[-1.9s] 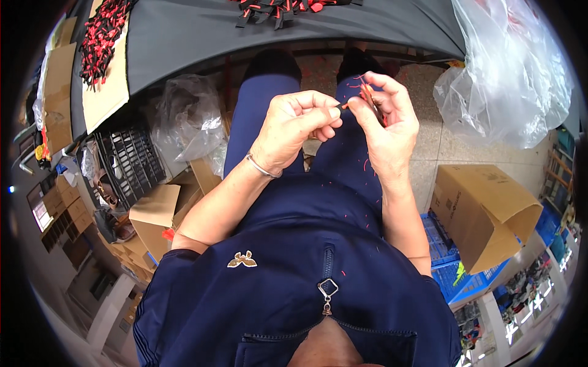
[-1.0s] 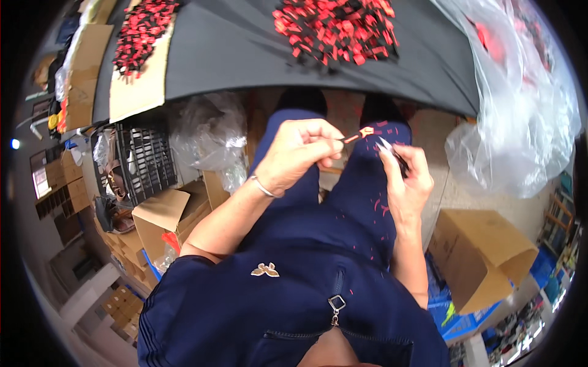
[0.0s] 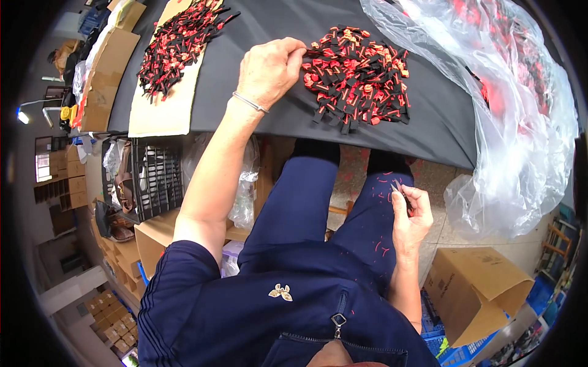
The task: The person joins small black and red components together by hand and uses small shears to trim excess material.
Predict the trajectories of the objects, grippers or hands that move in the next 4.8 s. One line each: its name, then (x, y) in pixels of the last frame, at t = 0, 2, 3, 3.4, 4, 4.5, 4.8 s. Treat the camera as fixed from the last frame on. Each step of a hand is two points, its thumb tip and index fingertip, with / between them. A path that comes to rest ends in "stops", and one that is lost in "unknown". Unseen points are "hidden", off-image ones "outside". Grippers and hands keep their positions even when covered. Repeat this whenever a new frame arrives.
small metal thread shears: (402, 195) (398, 219) (398, 208) (394, 222) (386, 231) (400, 231) (395, 221)
black and red zipper pull: (308, 51) (387, 198) (380, 218) (370, 223) (374, 217) (377, 197) (382, 205)
left hand: (301, 50)/(300, 46) (370, 198)/(372, 200) (366, 220)/(371, 217) (360, 226)/(361, 222) (363, 213)/(362, 212) (360, 202)/(362, 204) (365, 210)/(368, 210)
right hand: (395, 194)/(402, 190) (386, 215)/(396, 213) (387, 212)/(385, 204) (378, 220)/(386, 209) (371, 226)/(372, 227) (380, 227)/(393, 223) (383, 220)/(397, 213)

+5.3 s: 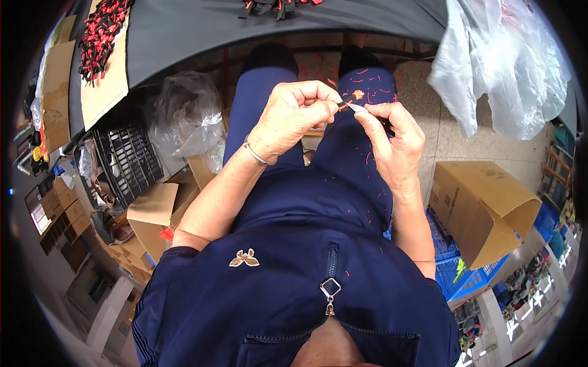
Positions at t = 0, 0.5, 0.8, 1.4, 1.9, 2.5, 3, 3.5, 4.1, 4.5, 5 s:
small metal thread shears: (373, 117) (375, 116) (376, 116) (372, 120) (375, 112) (374, 88) (374, 83) (375, 77) (386, 74) (387, 83) (374, 102)
black and red zipper pull: hidden hidden hidden hidden hidden hidden outside (330, 33) (366, 86) (362, 86) (358, 80)
left hand: (338, 105)/(340, 105) (338, 106)/(340, 110) (336, 107)/(339, 109) (336, 111)/(343, 111) (330, 103)/(339, 103) outside outside (298, 36)/(308, 35) (345, 94)/(349, 85) (339, 93)/(344, 91) (337, 88)/(342, 91)
right hand: (358, 118)/(373, 111) (362, 117)/(374, 111) (362, 120)/(372, 113) (361, 122)/(376, 116) (363, 113)/(375, 107) (364, 90)/(370, 83) unknown

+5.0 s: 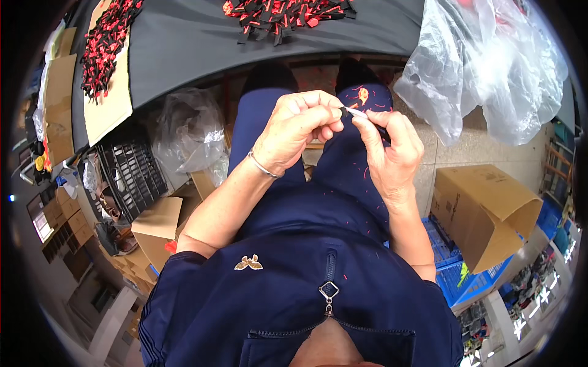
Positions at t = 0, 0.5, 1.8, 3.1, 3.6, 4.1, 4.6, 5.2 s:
small metal thread shears: (370, 122) (382, 107) (368, 85) (390, 109) (371, 109) (368, 96) (372, 113) (366, 112)
black and red zipper pull: (355, 102) (298, 68) hidden hidden hidden hidden hidden hidden
black and red zipper pull: hidden hidden (269, 27) (350, 85) (354, 96) (351, 107) (350, 97) (339, 96)
left hand: (334, 111)/(340, 112) (264, 83)/(271, 76) (250, 43)/(254, 39) (327, 92)/(332, 95) (338, 99)/(342, 100) (338, 116)/(338, 107) (327, 106)/(333, 108) (320, 103)/(327, 103)
right hand: (357, 122)/(373, 117) (369, 108)/(377, 102) (352, 86)/(364, 76) (374, 109)/(386, 101) (361, 109)/(375, 107) (354, 101)/(359, 84) (355, 116)/(370, 104) (348, 113)/(363, 106)

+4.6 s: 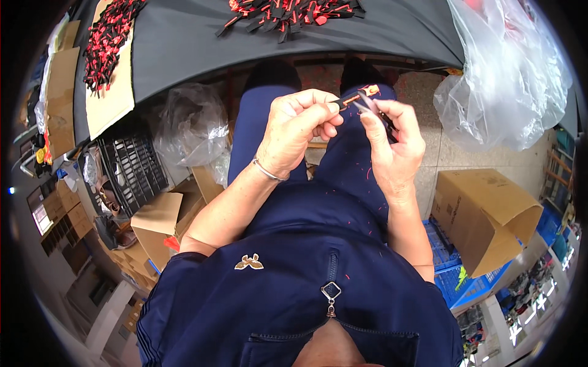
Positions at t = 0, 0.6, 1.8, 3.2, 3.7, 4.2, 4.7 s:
small metal thread shears: (378, 113) (372, 112) (365, 91) (370, 107) (383, 96) (381, 95) (405, 91)
black and red zipper pull: (228, 25) (228, 25) (228, 25) (346, 81) (359, 97) (358, 104) (216, 20)
left hand: (332, 105)/(338, 107) (325, 101)/(332, 102) (224, 34)/(222, 29) (329, 91)/(336, 94) (341, 107)/(343, 105) (345, 115)/(348, 112) (208, 52)/(220, 43)
right hand: (361, 116)/(376, 104) (353, 113)/(369, 106) (357, 94)/(362, 86) (354, 108)/(370, 99) (366, 95)/(378, 82) (363, 99)/(374, 80) (389, 93)/(394, 80)

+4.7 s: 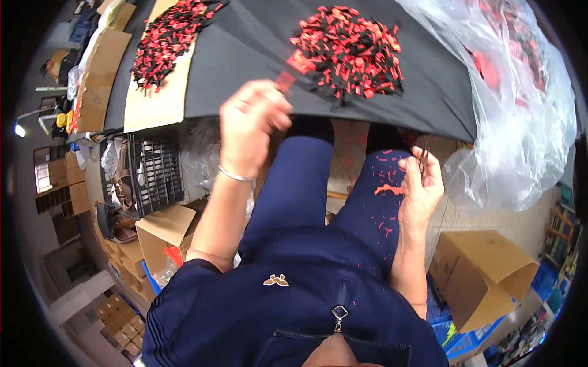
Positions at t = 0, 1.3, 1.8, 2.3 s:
small metal thread shears: (423, 160) (415, 157) (402, 184) (399, 185)
black and red zipper pull: hidden (355, 95) (379, 169) (382, 176)
left hand: (273, 96)/(282, 90) (352, 90)/(358, 87) (375, 172)/(380, 166) (378, 178)/(383, 172)
right hand: (410, 160)/(415, 149) (400, 158)/(419, 138) (391, 184)/(410, 178) (388, 185)/(407, 180)

